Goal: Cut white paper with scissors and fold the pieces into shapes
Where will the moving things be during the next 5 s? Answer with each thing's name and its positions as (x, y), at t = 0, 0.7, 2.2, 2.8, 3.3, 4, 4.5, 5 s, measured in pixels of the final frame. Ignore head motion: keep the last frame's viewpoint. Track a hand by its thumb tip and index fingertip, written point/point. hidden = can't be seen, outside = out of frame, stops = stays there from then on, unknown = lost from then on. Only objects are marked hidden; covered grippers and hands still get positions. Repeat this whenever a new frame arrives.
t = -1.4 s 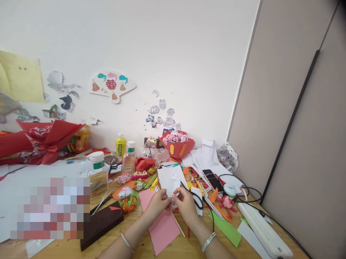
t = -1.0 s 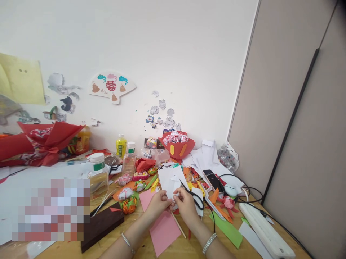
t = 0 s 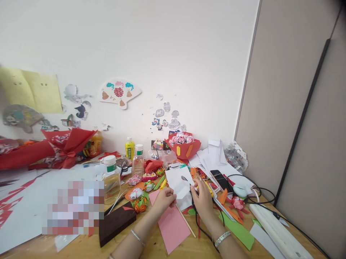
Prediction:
small white paper piece: (183, 194) (180, 197) (179, 202) (180, 203) (181, 205) (180, 204) (179, 207) (177, 203)
left hand: (180, 194)/(174, 196) (176, 197)/(178, 196) (180, 198)/(176, 201) (180, 196)/(176, 201) (181, 200)/(178, 205) (180, 199)/(173, 205) (179, 203)/(178, 208) (180, 199)/(176, 203)
right hand: (192, 187)/(191, 181) (186, 194)/(183, 192) (181, 200)/(180, 204) (181, 198)/(180, 204) (181, 200)/(182, 207) (183, 199)/(184, 204) (183, 201)/(181, 201) (183, 196)/(182, 190)

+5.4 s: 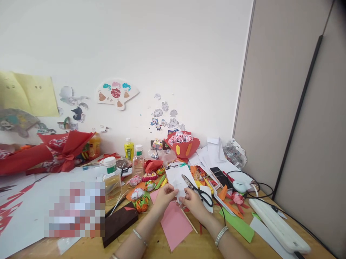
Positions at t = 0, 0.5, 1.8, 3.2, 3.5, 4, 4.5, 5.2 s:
left hand: (179, 189)/(174, 191) (176, 187)/(176, 186) (182, 192)/(179, 194) (178, 191)/(176, 197) (177, 191)/(176, 197) (176, 191)/(177, 192) (177, 192)/(175, 194) (179, 197)/(177, 195)
right hand: (178, 198)/(180, 195) (184, 194)/(181, 190) (182, 196)/(181, 201) (182, 198)/(179, 203) (183, 198)/(179, 201) (184, 195)/(180, 198) (183, 196)/(180, 198) (182, 198)/(178, 198)

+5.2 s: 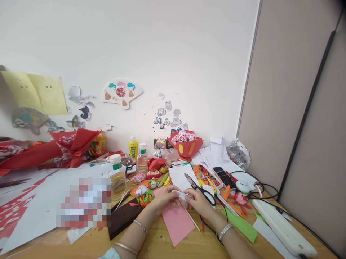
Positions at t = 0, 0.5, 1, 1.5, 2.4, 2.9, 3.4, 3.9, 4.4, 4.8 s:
left hand: (182, 194)/(180, 193) (180, 189)/(179, 191) (179, 187)/(176, 191) (179, 185)/(176, 191) (177, 184)/(180, 192) (175, 181)/(180, 189) (170, 177)/(176, 185) (177, 184)/(178, 189) (182, 189)/(181, 198) (176, 182)/(177, 193)
right hand: (185, 196)/(180, 196) (184, 198)/(180, 191) (184, 194)/(183, 198) (183, 194)/(181, 193) (181, 194)/(182, 200) (181, 194)/(182, 199) (181, 195)/(183, 200) (183, 196)/(185, 202) (183, 194)/(186, 204) (185, 194)/(190, 202)

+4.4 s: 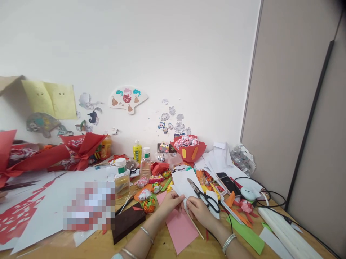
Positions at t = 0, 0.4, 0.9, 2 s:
small white paper piece: (185, 203) (185, 201) (198, 177) (216, 187)
left hand: (186, 195)/(184, 203) (180, 186)/(181, 198) (175, 184)/(177, 191) (178, 198)/(180, 202)
right hand: (186, 200)/(189, 210) (189, 200)/(193, 208) (201, 186)/(202, 195) (190, 196)/(189, 199)

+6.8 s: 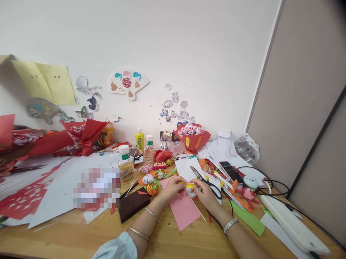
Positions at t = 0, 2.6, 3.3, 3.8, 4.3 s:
folded green paper strip: (171, 174) hidden (186, 184) (192, 175) hidden
left hand: (187, 185)/(186, 185) (174, 180)/(177, 184) (185, 182)/(184, 182) (182, 174)/(182, 181) (172, 179)/(174, 179)
right hand: (194, 185)/(189, 184) (202, 183)/(195, 181) (191, 187)/(185, 184) (202, 179)/(199, 180) (210, 176)/(205, 173)

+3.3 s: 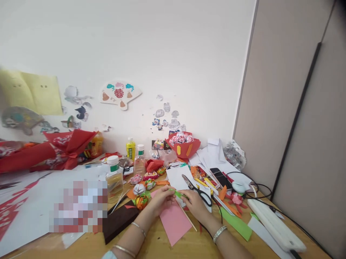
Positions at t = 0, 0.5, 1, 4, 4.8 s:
folded green paper strip: (178, 194) (184, 184) hidden hidden hidden
folded orange paper strip: hidden (163, 183) (165, 183) (186, 199) hidden
left hand: (177, 192)/(176, 192) (173, 184)/(174, 191) (164, 190)/(167, 189) (184, 203)/(179, 207) (180, 205)/(178, 199)
right hand: (182, 197)/(176, 194) (194, 188)/(191, 189) (201, 185)/(197, 182) unknown

